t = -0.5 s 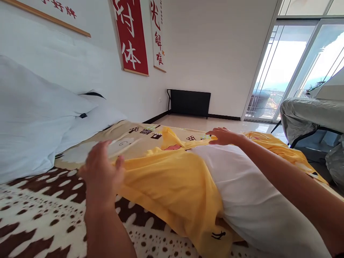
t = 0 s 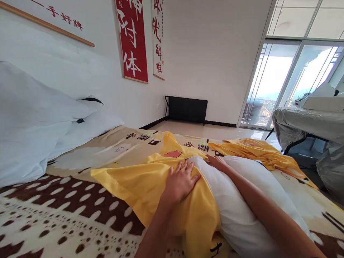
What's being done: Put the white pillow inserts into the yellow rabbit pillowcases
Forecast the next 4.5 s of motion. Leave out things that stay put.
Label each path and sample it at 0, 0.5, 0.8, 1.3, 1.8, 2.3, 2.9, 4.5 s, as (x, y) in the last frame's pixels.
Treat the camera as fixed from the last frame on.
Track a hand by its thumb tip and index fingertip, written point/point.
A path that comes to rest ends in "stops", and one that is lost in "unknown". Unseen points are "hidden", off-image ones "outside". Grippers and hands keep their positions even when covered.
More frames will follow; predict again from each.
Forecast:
yellow rabbit pillowcase: (164, 183) (183, 142) (206, 175) (213, 180) (211, 186) (219, 191) (228, 196) (213, 182)
white pillow insert: (242, 197) (271, 178) (294, 190) outside stops
left hand: (199, 174)/(193, 163) (161, 150)/(145, 138) (171, 155)/(165, 141) (172, 153)/(168, 158) (163, 154)/(164, 151) (173, 153)/(160, 154) (165, 156)/(159, 164) (128, 150)/(130, 153)
right hand: (206, 161)/(207, 156) (247, 134)/(239, 126) (262, 174)/(250, 164) (255, 178)/(240, 159) (183, 148)/(181, 153) (179, 149)/(172, 151) (174, 154)/(172, 160) (293, 130)/(293, 137)

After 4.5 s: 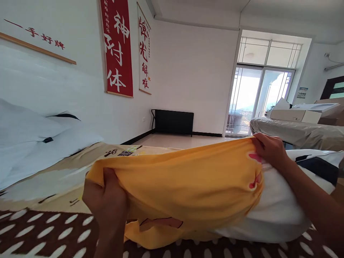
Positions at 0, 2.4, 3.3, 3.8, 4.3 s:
yellow rabbit pillowcase: (188, 190) (213, 162) (217, 167) (215, 179) (215, 175)
white pillow insert: (277, 201) (232, 212) (253, 218) stops
left hand: (108, 168)/(110, 170) (199, 178)/(192, 164) (199, 187)/(197, 187) unknown
right hand: (249, 140)/(252, 145) (252, 165)/(255, 170) (251, 174)/(244, 177) (273, 194)/(275, 206) (264, 218)/(246, 194)

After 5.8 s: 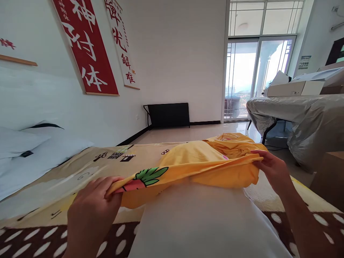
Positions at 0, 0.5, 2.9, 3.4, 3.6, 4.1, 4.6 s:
yellow rabbit pillowcase: (188, 166) (181, 164) (197, 145) stops
white pillow insert: (202, 219) (202, 219) hidden (184, 175) (185, 183) (191, 184) (203, 192)
left hand: (117, 187)/(124, 181) (97, 173)/(98, 172) unknown
right hand: (252, 161)/(252, 154) (253, 151)/(253, 151) unknown

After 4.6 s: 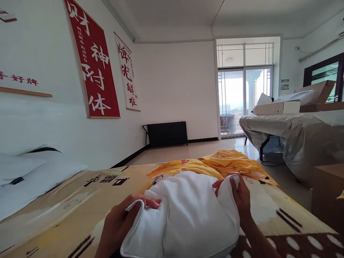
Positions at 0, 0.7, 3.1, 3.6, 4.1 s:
white pillow insert: (185, 211) (180, 206) (178, 213) (179, 214) (179, 216)
left hand: (143, 200)/(147, 209) (188, 213)/(189, 221) unknown
right hand: (230, 179)/(222, 183) (191, 225)/(195, 221) (208, 199)/(198, 206) unknown

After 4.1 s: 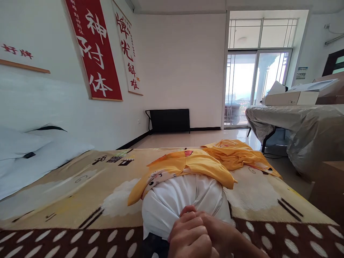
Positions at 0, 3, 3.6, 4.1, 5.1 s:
white pillow insert: (185, 199) (191, 202) (192, 201) (193, 200) (191, 196)
left hand: (210, 237)/outside (177, 180)/(178, 181) (170, 182)/(178, 179) (183, 183)/(185, 183) (177, 173)/(180, 174)
right hand: (185, 251)/(193, 250) (180, 196)/(186, 203) unknown

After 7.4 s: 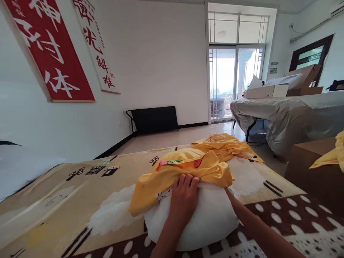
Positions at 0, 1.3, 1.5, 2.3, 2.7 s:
yellow rabbit pillowcase: (180, 168) hidden (190, 193) (151, 233) hidden
white pillow insert: (196, 215) hidden outside outside outside

